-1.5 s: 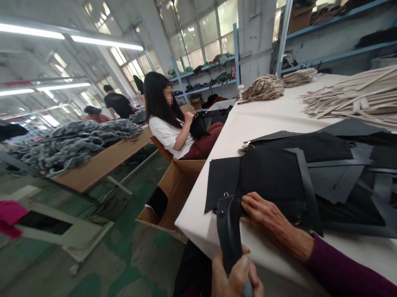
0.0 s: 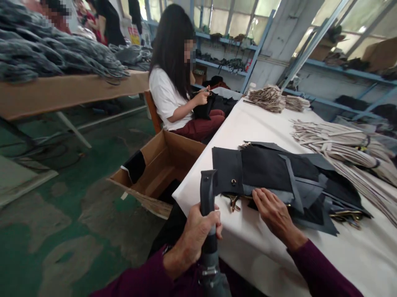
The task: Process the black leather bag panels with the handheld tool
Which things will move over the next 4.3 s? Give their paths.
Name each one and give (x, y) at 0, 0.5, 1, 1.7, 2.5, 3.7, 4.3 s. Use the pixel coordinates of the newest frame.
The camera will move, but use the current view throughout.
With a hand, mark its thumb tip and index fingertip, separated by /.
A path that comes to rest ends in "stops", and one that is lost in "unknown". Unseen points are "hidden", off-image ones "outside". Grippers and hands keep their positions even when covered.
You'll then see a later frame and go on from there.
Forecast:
black handheld nozzle tool with grey hose: (208, 216) (224, 225) (239, 215) (245, 203) (250, 197) (230, 190) (228, 189)
black leather bag panel with gold zipper: (257, 174) (257, 174) (263, 173) (265, 171) (268, 172) (253, 168) (250, 184)
left hand: (220, 212)/(218, 209) (239, 226)/(235, 227) (252, 212)/(248, 217) (258, 200)/(254, 208) (261, 192)/(263, 197) (248, 194)/(237, 195) (245, 189)/(241, 189)
right hand: (261, 202)/(254, 193) (276, 193)/(268, 184) (275, 193)/(269, 185) (275, 192)/(270, 185) (275, 193)/(271, 185) (280, 180)/(272, 189) (282, 200)/(280, 212)

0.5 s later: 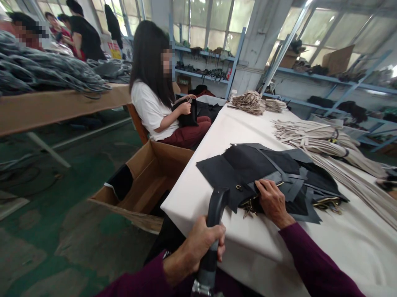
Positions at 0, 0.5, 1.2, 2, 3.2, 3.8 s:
black handheld nozzle tool with grey hose: (213, 230) (227, 217) (232, 205) (236, 197) (213, 193) (210, 192)
black leather bag panel with gold zipper: (243, 175) (249, 173) (251, 170) (253, 171) (237, 169) (236, 185)
left hand: (227, 228)/(224, 230) (240, 212)/(237, 218) (244, 199)/(241, 208) (246, 192)/(248, 195) (229, 195)/(221, 197) (226, 190)/(224, 190)
right hand: (262, 190)/(254, 183) (261, 191)/(255, 183) (262, 190)/(257, 183) (262, 190)/(258, 184) (261, 177)/(256, 187) (265, 196)/(265, 208)

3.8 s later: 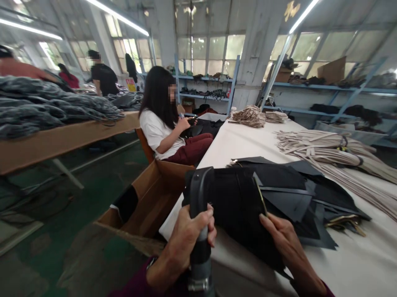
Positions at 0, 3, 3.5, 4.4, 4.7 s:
black handheld nozzle tool with grey hose: (199, 215) hidden hidden (277, 243) (274, 229)
black leather bag panel with gold zipper: (231, 205) (226, 199) (232, 209) (248, 232) (252, 238)
right hand: (261, 217)/(263, 231) (258, 211)/(254, 207) unknown

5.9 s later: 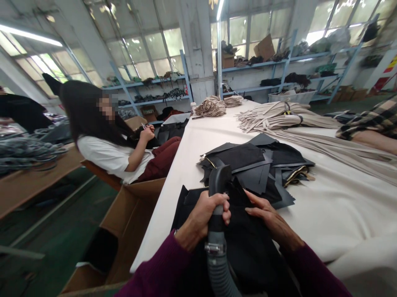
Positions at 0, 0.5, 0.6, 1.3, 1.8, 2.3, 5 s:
black handheld nozzle tool with grey hose: (216, 205) (206, 215) (200, 218) (164, 244) (173, 241) (166, 246) (176, 238)
black leather bag panel with gold zipper: (223, 235) (221, 239) (222, 232) (201, 233) (190, 237) (186, 241) (232, 172)
left hand: (229, 199)/(230, 202) (216, 204)/(217, 204) (211, 207)/(212, 207) (176, 232)/(177, 229) (185, 231)/(185, 231) (178, 231)/(178, 230) (188, 242)/(190, 241)
right hand: (247, 210)/(238, 187) (247, 205)/(233, 185) (241, 196)/(230, 186) (205, 193)/(205, 188) (200, 199)/(192, 194) (200, 201)/(193, 197) (218, 170)/(212, 172)

